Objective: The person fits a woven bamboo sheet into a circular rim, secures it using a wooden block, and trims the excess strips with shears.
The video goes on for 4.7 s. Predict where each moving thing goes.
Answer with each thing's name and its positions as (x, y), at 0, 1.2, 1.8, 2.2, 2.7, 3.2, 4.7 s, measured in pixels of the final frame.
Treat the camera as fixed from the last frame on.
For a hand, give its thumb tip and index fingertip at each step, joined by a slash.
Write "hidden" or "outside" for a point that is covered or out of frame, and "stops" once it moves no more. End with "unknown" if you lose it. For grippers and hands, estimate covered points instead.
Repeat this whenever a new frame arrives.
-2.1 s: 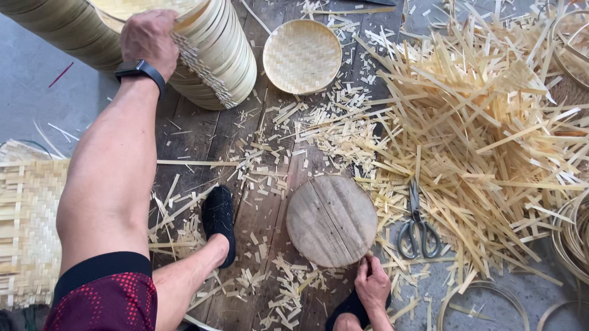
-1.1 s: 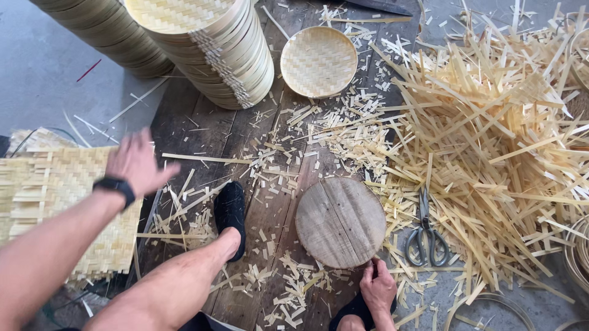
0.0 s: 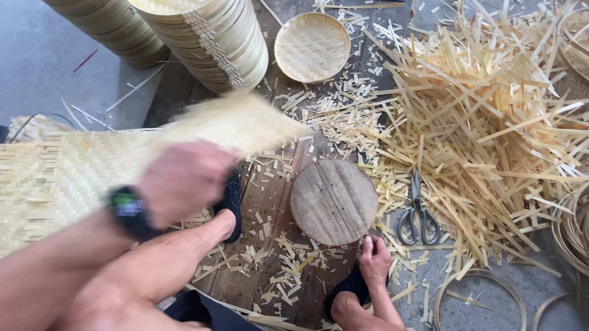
square woven bamboo sheet: (230, 129) (335, 184) (317, 190) (313, 187) (347, 176) stops
circular bamboo rim: (479, 309) (479, 309) (479, 309) (490, 330) outside (432, 178) (368, 166)
left hand: (258, 170)/(262, 162) (293, 179)/(281, 173) (302, 238)/(301, 239) (297, 238)/(298, 239) (382, 262)/(379, 252) (336, 148)/(348, 152) (297, 141)/(304, 159)
right hand: (370, 237)/(368, 236) (365, 214)/(365, 218) (434, 281)/(442, 284) (431, 329)/(432, 324) (532, 289)/(526, 284) (519, 186)/(510, 179) (444, 179)/(425, 194)

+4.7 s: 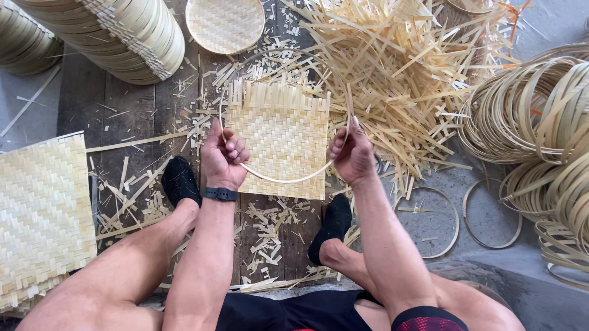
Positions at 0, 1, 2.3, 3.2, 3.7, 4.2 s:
circular bamboo rim: (285, 121) (291, 152) (287, 137) (278, 148) stops
left hand: (214, 122)/(228, 138) (228, 121)/(239, 133) (224, 142)/(233, 158) (237, 158)/(234, 151) (239, 156)/(234, 152) (238, 160)/(233, 156)
right hand: (360, 119)/(349, 137) (356, 126)/(338, 141) (355, 144)/(340, 159) (320, 157)/(323, 155) stops

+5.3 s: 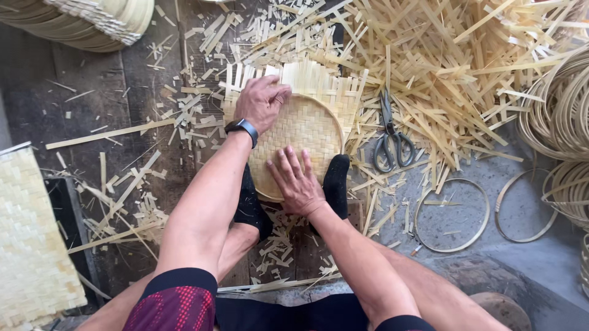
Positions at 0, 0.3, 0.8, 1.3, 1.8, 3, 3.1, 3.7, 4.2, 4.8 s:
square woven bamboo sheet: (294, 131) (291, 127) (292, 126) (294, 125) (280, 136) (278, 152) (278, 156) (274, 139) (300, 163) (291, 175)
circular bamboo rim: (293, 147) (290, 141) (291, 139) (291, 140) (284, 146) (278, 154) (278, 158) (275, 140) (298, 165) (290, 175)
round wooden block with handle: hidden hidden hidden hidden hidden hidden hidden hidden (301, 157) (291, 171)
metal shears: (390, 132) (390, 132) (390, 132) (390, 132) (390, 132) (390, 132) (390, 132) (390, 132) (390, 132) (386, 149)
left hand: (289, 94)/(289, 87) (285, 92)/(284, 88) (286, 89)/(282, 85) (287, 90)/(283, 87) (283, 95)/(283, 94) (253, 101)/(248, 116) (252, 101)/(247, 121) (259, 113)/(239, 102) (285, 185)/(289, 185) (317, 178)/(278, 137)
right hand: (283, 193)/(267, 156) (270, 199)/(268, 156) (261, 193)/(267, 156) (254, 186)/(265, 157) (279, 139)/(283, 120) (316, 108)/(314, 121) (317, 109)/(314, 122) (420, 103)/(417, 110) (416, 170)/(411, 176) (379, 176)/(393, 163)

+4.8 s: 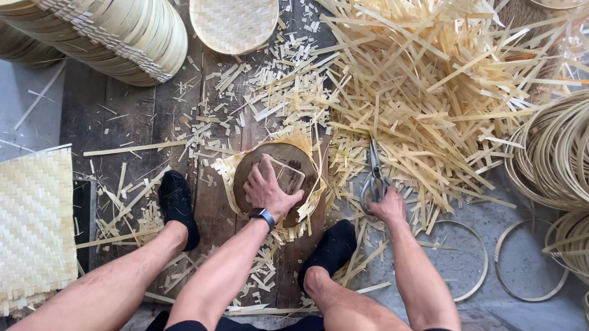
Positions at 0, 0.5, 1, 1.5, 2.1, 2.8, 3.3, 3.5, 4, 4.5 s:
square woven bamboo sheet: (273, 187) (288, 175) (286, 176) (284, 180) (283, 185) (280, 182) (281, 183) (282, 184) (281, 179) (287, 181)
circular bamboo rim: (274, 187) (286, 174) (287, 176) (285, 180) (283, 183) (280, 184) (281, 185) (282, 186) (282, 181) (287, 182)
round wooden block with handle: (275, 184) (286, 176) (288, 176) (287, 179) (284, 183) (280, 185) (282, 185) (283, 186) (282, 183) (287, 183)
metal shears: (376, 177) (378, 210) (339, 177) (341, 178) (340, 176) (342, 179) (340, 175) (338, 175) (344, 174) (345, 170)
left hand: (300, 194)/(266, 152) (292, 204)/(307, 158) (302, 195)/(280, 147) (295, 204)/(290, 151) (277, 213)/(306, 165) (293, 207)/(274, 156) (284, 216)/(291, 159) (278, 218)/(296, 163) (289, 213)/(294, 159) (300, 211)/(301, 158)
right hand: (372, 204)/(387, 193) (366, 214)/(376, 218) (340, 189)/(357, 181) (349, 181)/(362, 182) (345, 185)/(362, 183) (349, 182)/(356, 181) (347, 183)/(358, 177) (349, 180)/(357, 178) (355, 179)/(361, 176) (355, 178)/(365, 174)

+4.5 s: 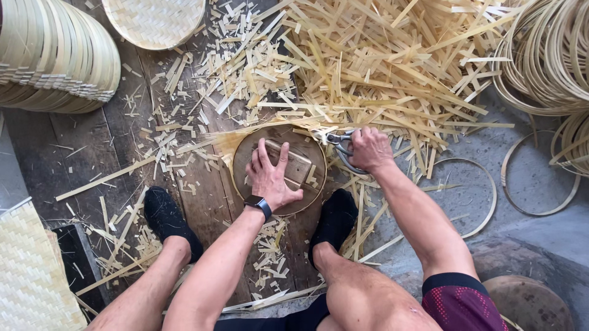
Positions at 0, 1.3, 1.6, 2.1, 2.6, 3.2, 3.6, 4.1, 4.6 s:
square woven bamboo sheet: (278, 168) (280, 173) (280, 176) (279, 176) (277, 179) (277, 179) (278, 184) stops
circular bamboo rim: (279, 169) (280, 175) (280, 177) (279, 177) (277, 180) (277, 180) (278, 184) stops
round wooden block with handle: (281, 169) (281, 174) (281, 176) (280, 177) (278, 179) (278, 179) (276, 186) stops
metal shears: (337, 141) (346, 147) (347, 148) (337, 147) (330, 147) (378, 123) (371, 127) stops
left hand: (300, 195)/(286, 142) (301, 198)/(289, 148) (292, 209)/(299, 157) (291, 210)/(301, 159) (296, 209)/(286, 150) (294, 187)/(288, 145) (287, 140)/(279, 139) (249, 141)/(245, 145) (238, 167)/(234, 168)
right hand: (349, 146)/(359, 140) (353, 148)/(359, 142) (351, 154)/(359, 144) (343, 161)/(356, 141) (342, 156)/(357, 139) (373, 146)/(395, 138) (317, 171)/(319, 171) (317, 179)/(319, 179) (320, 177)/(321, 179)

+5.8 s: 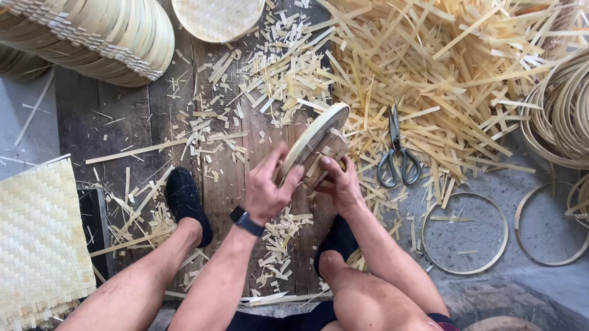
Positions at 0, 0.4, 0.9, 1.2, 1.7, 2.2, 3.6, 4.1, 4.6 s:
square woven bamboo sheet: (310, 143) (295, 145) (242, 139) (267, 149) (298, 142) (307, 124) outside outside outside
circular bamboo rim: (312, 144) (295, 145) (242, 139) (267, 149) (297, 143) (307, 124) outside outside outside
round wooden block with handle: (320, 153) (325, 162) (310, 152) (314, 151) (303, 163) (288, 177) stops
square woven bamboo sheet: (42, 241) (42, 241) (42, 241) (42, 241) (42, 241) (42, 241) (42, 241) outside (217, 130)
left hand: (298, 170)/(287, 145) (266, 147)/(270, 126) (179, 110)/(194, 112) (220, 114)/(229, 115) (300, 121)/(292, 107) (298, 182)/(306, 167) outside (93, 218)/(57, 211) (235, 170)/(239, 151)
right hand: (325, 160)/(329, 149) (345, 173)/(331, 161) (344, 166)/(319, 158) (343, 177)/(332, 170) (357, 189)/(358, 183) (350, 191)/(349, 188) (357, 191)/(356, 188) (357, 192)/(356, 189) (365, 171)/(360, 172)

